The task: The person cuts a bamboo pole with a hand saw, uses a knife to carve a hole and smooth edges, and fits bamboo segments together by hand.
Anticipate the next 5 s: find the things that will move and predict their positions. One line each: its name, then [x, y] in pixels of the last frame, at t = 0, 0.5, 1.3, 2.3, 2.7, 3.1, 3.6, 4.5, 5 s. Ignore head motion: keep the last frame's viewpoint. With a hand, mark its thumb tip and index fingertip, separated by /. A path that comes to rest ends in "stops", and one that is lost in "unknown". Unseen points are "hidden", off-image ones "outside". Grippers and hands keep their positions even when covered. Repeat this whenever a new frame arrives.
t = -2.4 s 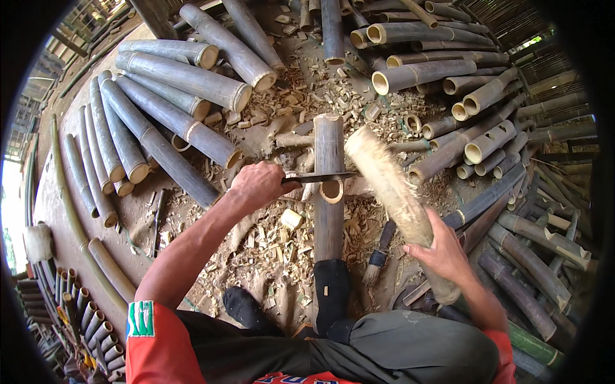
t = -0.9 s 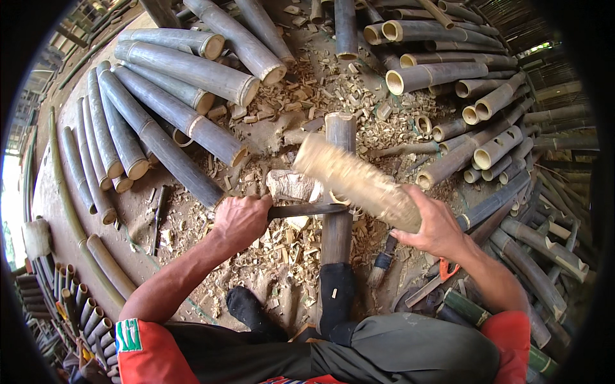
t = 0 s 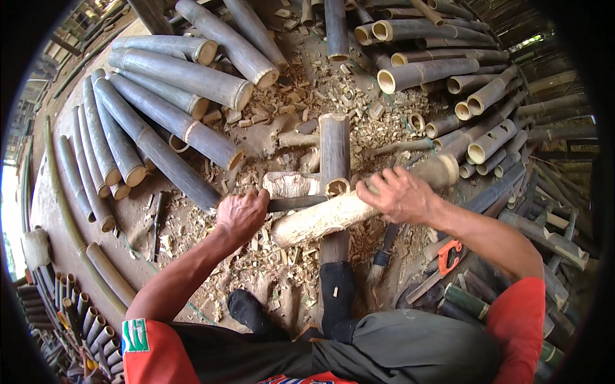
wooden log mallet: [360, 204] [352, 179] [381, 175] [371, 251] [381, 238] [403, 236] [416, 241] stops
long dark machete: [279, 204] [285, 206] [297, 210] [305, 201] [283, 167] [256, 191] [252, 202] stops
short carving knife with wrapped handle: [382, 252] [382, 252] [382, 252] [382, 252] [382, 252] [382, 252] [382, 252] [428, 245] [361, 209]
left hand: [258, 206]/[256, 202] [272, 193]/[263, 190] [286, 215]/[271, 203] [280, 203]/[275, 199] [282, 176]/[280, 181] [258, 219]/[240, 202] [297, 217]/[299, 202] [290, 153]/[250, 129] [370, 263]/[405, 226]
right hand: [376, 204]/[362, 190] [382, 200]/[379, 162] [393, 223]/[402, 185] [392, 226]/[380, 214] [406, 239]/[391, 215] [385, 270]/[403, 248] [399, 248]/[416, 235] [420, 226]/[411, 223] [361, 253]/[364, 221]

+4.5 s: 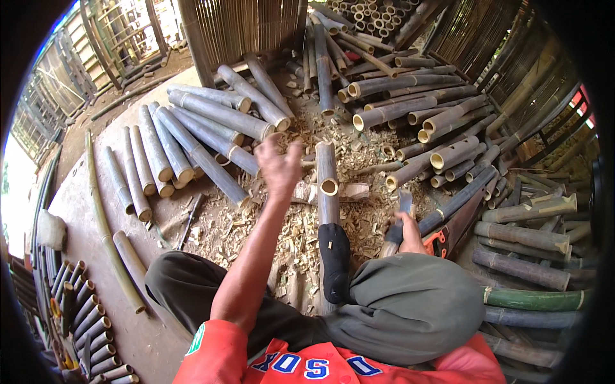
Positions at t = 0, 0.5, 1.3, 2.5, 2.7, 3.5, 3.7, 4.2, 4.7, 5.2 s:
short carving knife with wrapped handle: [400, 221] [346, 204] hidden hidden [326, 209] [345, 225] [312, 217] [335, 230] [301, 214] [303, 214]
left hand: [296, 143]/[277, 135] [356, 239]/[381, 215] [349, 170]/[323, 145] [340, 225]/[357, 209] [319, 240]/[309, 213] [353, 251]/[339, 251] [295, 232]/[290, 226] [336, 258]/[322, 255] [297, 232]/[282, 232] [300, 231]/[288, 229]
right hand: [393, 214]/[387, 214] [353, 249]/[353, 225] [340, 181]/[340, 178] [329, 220]/[329, 218] [333, 207]/[322, 214] [333, 213]/[334, 225] [326, 206]/[316, 213] [331, 213]/[328, 222] [312, 200]/[307, 205] [309, 203]/[305, 207]

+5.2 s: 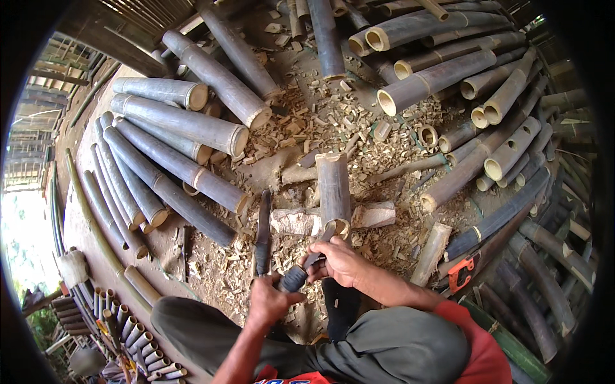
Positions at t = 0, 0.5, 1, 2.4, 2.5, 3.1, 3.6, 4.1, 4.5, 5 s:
short carving knife with wrapped handle: [304, 266] [301, 262] [309, 243] [298, 242] [294, 244] [339, 276] [329, 247] [367, 223] [336, 226] [348, 234]
left hand: [299, 295]/[287, 285] [287, 280]/[279, 269] [288, 252]/[286, 245] [269, 260]/[264, 248] [267, 264]/[260, 251] [347, 307]/[338, 293] [311, 269]/[304, 263] [398, 244]/[427, 208] [374, 224]/[369, 179] [371, 215]/[358, 169]
right hand: [312, 244]/[307, 247] [317, 243]/[310, 244] [329, 234]/[322, 232] [319, 238]/[307, 240] [317, 238]/[305, 240] [337, 256]/[338, 268] [332, 248]/[322, 250] [396, 228]/[397, 220] [360, 207]/[367, 206] [360, 204]/[360, 193]

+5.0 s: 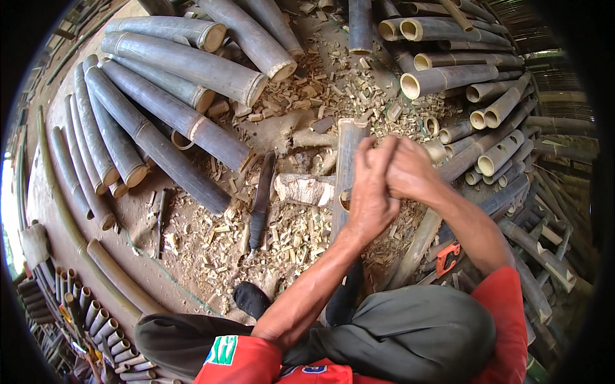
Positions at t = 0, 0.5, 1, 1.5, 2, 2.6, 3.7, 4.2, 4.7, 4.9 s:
short carving knife with wrapped handle: [358, 206] [366, 215] [362, 217] [357, 210] [344, 219] [323, 232] [420, 247] [366, 225] [379, 259] [379, 259]
left hand: [392, 186]/[392, 137] [407, 219]/[416, 163] [410, 224]/[407, 169] [398, 235]/[405, 195] [382, 256]/[404, 224] [287, 237]/[288, 227] [405, 267]/[399, 248] unknown
right hand: [375, 176]/[375, 164] [395, 214]/[387, 199] [396, 224]/[387, 208] [383, 232]/[372, 210] [362, 220]/[356, 216] [333, 220]/[316, 224] [422, 220]/[424, 224] [360, 238]/[375, 224] [330, 331]/[314, 319] [319, 347]/[304, 334]

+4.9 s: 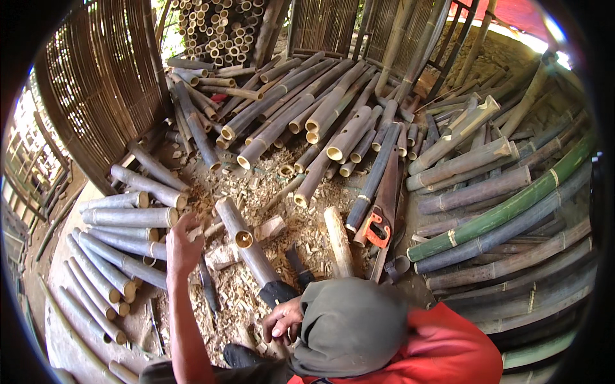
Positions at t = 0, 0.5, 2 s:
gray bamboo segment: [133, 244] [133, 244] [231, 143]
left hand: [200, 238]/[194, 213] [186, 263]/[186, 253] [253, 156]/[214, 138]
right hand: [270, 339]/[262, 340] [267, 332]/[265, 334] [253, 243]/[245, 223]

